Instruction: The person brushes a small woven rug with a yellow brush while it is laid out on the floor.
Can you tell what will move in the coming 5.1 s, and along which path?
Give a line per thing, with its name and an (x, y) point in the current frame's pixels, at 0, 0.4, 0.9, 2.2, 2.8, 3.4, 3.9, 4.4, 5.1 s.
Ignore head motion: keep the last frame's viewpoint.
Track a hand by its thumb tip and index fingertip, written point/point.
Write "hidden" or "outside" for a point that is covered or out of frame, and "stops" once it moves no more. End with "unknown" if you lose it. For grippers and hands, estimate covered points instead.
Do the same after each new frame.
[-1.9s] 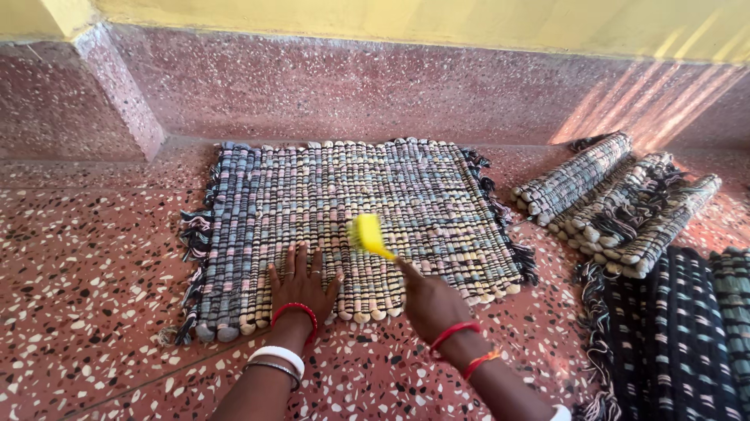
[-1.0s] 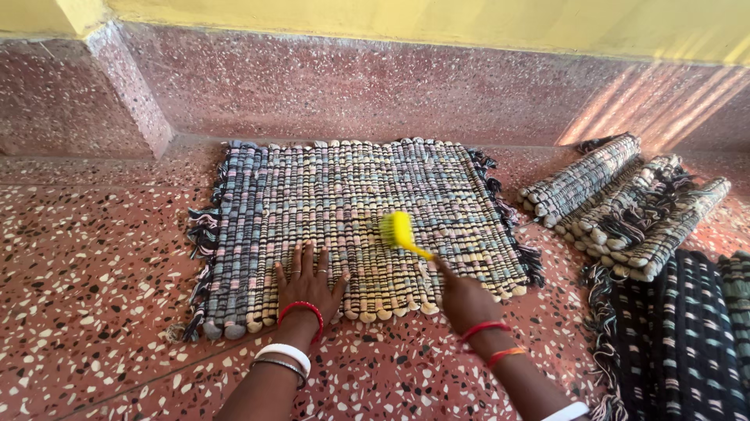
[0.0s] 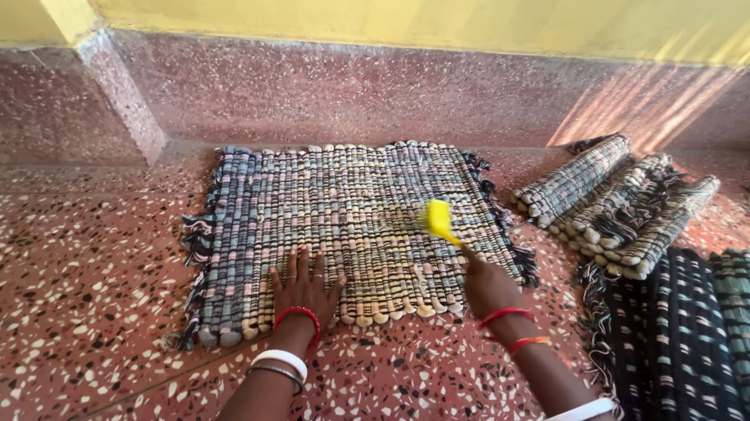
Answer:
yellow scrub brush: (443, 228) (415, 235) (375, 239) (379, 238) (407, 228) (443, 227) (444, 232) (366, 247) (371, 245)
right hand: (472, 263)/(467, 255) (456, 275)/(443, 256) (418, 273)/(409, 253) (414, 278)/(406, 254) (438, 265)/(435, 250) (468, 266)/(461, 245) (480, 268)/(470, 247) (405, 283)/(397, 259) (412, 284)/(403, 259)

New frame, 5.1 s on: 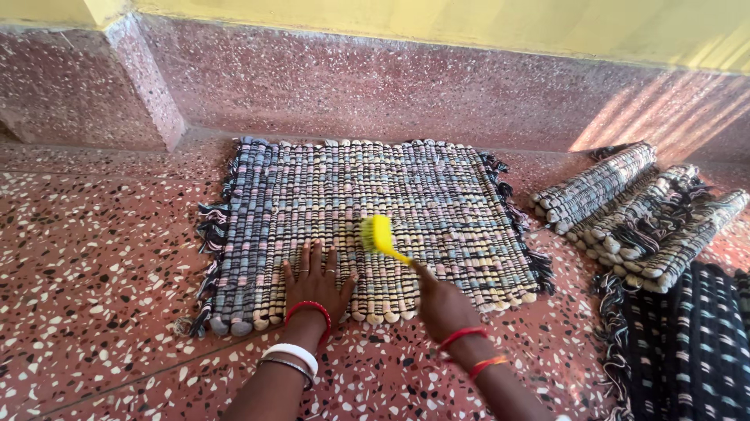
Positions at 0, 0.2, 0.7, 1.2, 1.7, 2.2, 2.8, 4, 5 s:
yellow scrub brush: (386, 243) (464, 233) (393, 242) (392, 231) (464, 230) (444, 234) (412, 240) (390, 230) (448, 234)
right hand: (425, 285)/(417, 259) (497, 271)/(491, 249) (435, 279)/(426, 256) (426, 272)/(421, 251) (488, 270)/(485, 253) (482, 275)/(474, 251) (457, 278)/(446, 258) (421, 271)/(418, 249) (484, 274)/(477, 252)

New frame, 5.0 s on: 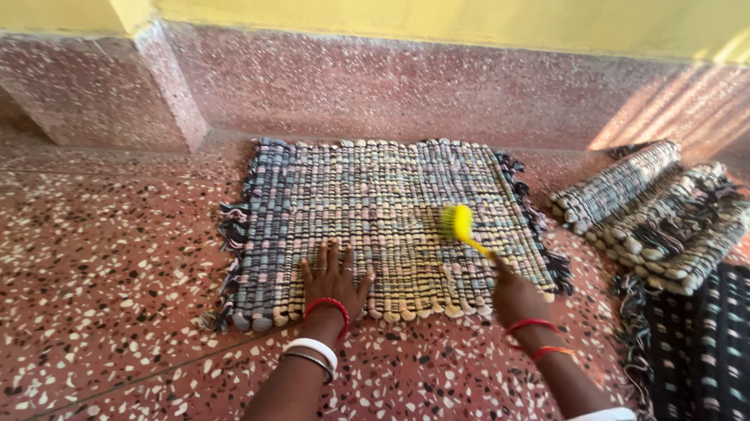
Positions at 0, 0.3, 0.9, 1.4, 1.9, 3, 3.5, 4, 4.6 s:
yellow scrub brush: (464, 233) (435, 219) (489, 221) (474, 227) (397, 235) (464, 220) (491, 226) (420, 231) (403, 233)
right hand: (501, 273)/(494, 252) (465, 263)/(459, 239) (510, 259)/(508, 237) (506, 267)/(499, 245) (436, 276)/(428, 252) (485, 257)/(484, 236) (515, 266)/(511, 244) (457, 274)/(449, 250) (441, 277)/(432, 251)

